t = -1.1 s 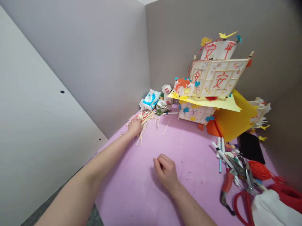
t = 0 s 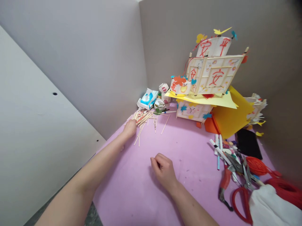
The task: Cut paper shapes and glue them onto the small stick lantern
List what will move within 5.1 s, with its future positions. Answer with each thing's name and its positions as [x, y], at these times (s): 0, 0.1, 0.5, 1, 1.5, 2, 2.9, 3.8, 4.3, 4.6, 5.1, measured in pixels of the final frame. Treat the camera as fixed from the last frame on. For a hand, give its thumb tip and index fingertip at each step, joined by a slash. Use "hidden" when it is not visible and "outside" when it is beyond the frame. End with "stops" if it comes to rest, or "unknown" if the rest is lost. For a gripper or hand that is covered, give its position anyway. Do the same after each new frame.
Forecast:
short wooden sticks: hidden hidden hidden hidden hidden hidden [163, 144] [157, 141] [157, 139] stops
chopsticks in red-printed wrapper: hidden hidden [141, 118] [147, 129] [150, 130] stops
pile of wooden sticks: hidden hidden [143, 119] [139, 118] [140, 119] [139, 120] [137, 122] stops
right hand: [154, 159]/[159, 169] [153, 159]/[158, 169] [153, 159]/[158, 169] [153, 159]/[158, 168] [152, 159]/[158, 168] [152, 159]/[157, 168] [172, 145]/[168, 142] [154, 134]/[157, 138] [157, 119]/[154, 117] [155, 121]/[154, 122] [158, 115]/[158, 117]

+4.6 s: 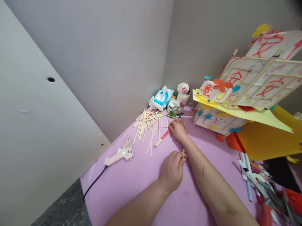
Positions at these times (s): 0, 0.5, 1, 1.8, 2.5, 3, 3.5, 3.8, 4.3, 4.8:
short wooden sticks: [183, 154] [183, 154] [181, 153] [183, 154] [184, 153] [181, 152] [181, 153] [178, 152] [189, 161] [187, 158]
left hand: [183, 159]/[187, 160] [183, 158]/[187, 159] [182, 159]/[185, 160] [184, 160]/[187, 161] [184, 160]/[187, 161] [182, 159]/[186, 160] [182, 159]/[186, 159] [182, 155]/[184, 156] [193, 165]/[193, 163] [192, 162]/[191, 161]
right hand: [170, 126]/[169, 126] [177, 120]/[174, 122] [157, 117]/[151, 112] [170, 126]/[165, 127] [168, 131]/[170, 130] [165, 126]/[162, 125] [163, 129]/[162, 131] [190, 126]/[192, 128] [189, 146]/[188, 146] [191, 166]/[190, 167]

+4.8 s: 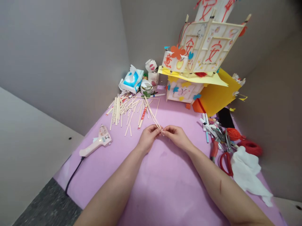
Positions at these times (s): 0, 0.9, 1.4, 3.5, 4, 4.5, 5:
short wooden sticks: [159, 127] [163, 133] [164, 132] hidden [161, 128] [160, 128] [159, 127]
left hand: [163, 129]/[163, 129] [164, 130]/[164, 131] [168, 133]/[167, 134] [162, 137]/[162, 137] [161, 135]/[164, 136] [162, 137]/[163, 138] [161, 130]/[162, 129]
right hand: [162, 133]/[163, 134] [167, 134]/[167, 134] [169, 129]/[167, 126] [129, 107]/[130, 107] [140, 102]/[139, 103] [133, 106]/[133, 106] [166, 124]/[167, 125]

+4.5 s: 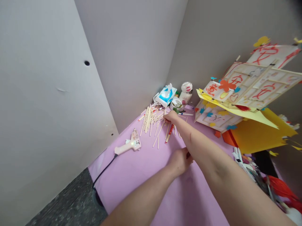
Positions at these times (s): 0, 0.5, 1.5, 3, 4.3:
short wooden sticks: [192, 148] [191, 147] [197, 152] [199, 151] [194, 148]
left hand: [192, 158]/[193, 159] [193, 151]/[194, 149] [200, 159]/[201, 156] [197, 157]/[200, 158] [194, 151]/[197, 151]
right hand: [165, 118]/[165, 118] [205, 147]/[204, 149] [197, 161]/[195, 162] [188, 119]/[186, 119] [151, 125]/[146, 120]

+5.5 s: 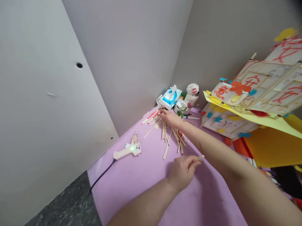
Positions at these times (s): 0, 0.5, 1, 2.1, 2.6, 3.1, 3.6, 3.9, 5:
short wooden sticks: [200, 158] [196, 154] [196, 161] [199, 160] [199, 158] [197, 158] [190, 150] [184, 148] [200, 158]
left hand: [199, 162]/[203, 162] [196, 159]/[200, 160] [203, 162]/[203, 161] [198, 165]/[199, 168] [197, 163]/[199, 167] [197, 162]/[200, 165] [191, 155]/[196, 154] [186, 152]/[191, 150] [199, 163]/[200, 165]
right hand: [164, 118]/[158, 116] [179, 114]/[178, 115] [202, 150]/[199, 144] [176, 114]/[174, 114] [172, 111]/[171, 113] [172, 112]/[169, 111] [153, 114]/[150, 113] [144, 115]/[149, 114] [200, 138]/[192, 141]

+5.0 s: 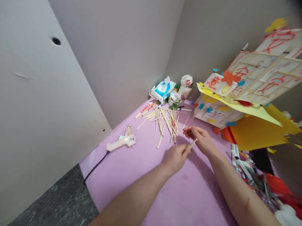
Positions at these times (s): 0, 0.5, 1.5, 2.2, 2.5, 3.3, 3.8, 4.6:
short wooden sticks: [191, 146] [194, 149] [198, 155] [195, 152] [194, 151] [193, 149] [191, 145] [188, 147]
chopsticks in red-printed wrapper: [174, 126] [174, 126] [178, 126] [186, 131] stops
left hand: [190, 150]/[191, 152] [195, 153]/[198, 153] [196, 159]/[201, 158] [196, 156]/[199, 155] [195, 155]/[198, 154] [193, 152]/[196, 151] [191, 148]/[194, 148] [189, 150]/[189, 153]
right hand: [192, 128]/[184, 130] [190, 126]/[184, 128] [171, 138]/[168, 135] [179, 132]/[177, 128] [175, 124]/[173, 120] [173, 117]/[171, 118] [170, 113]/[171, 114] [196, 152]/[193, 150]

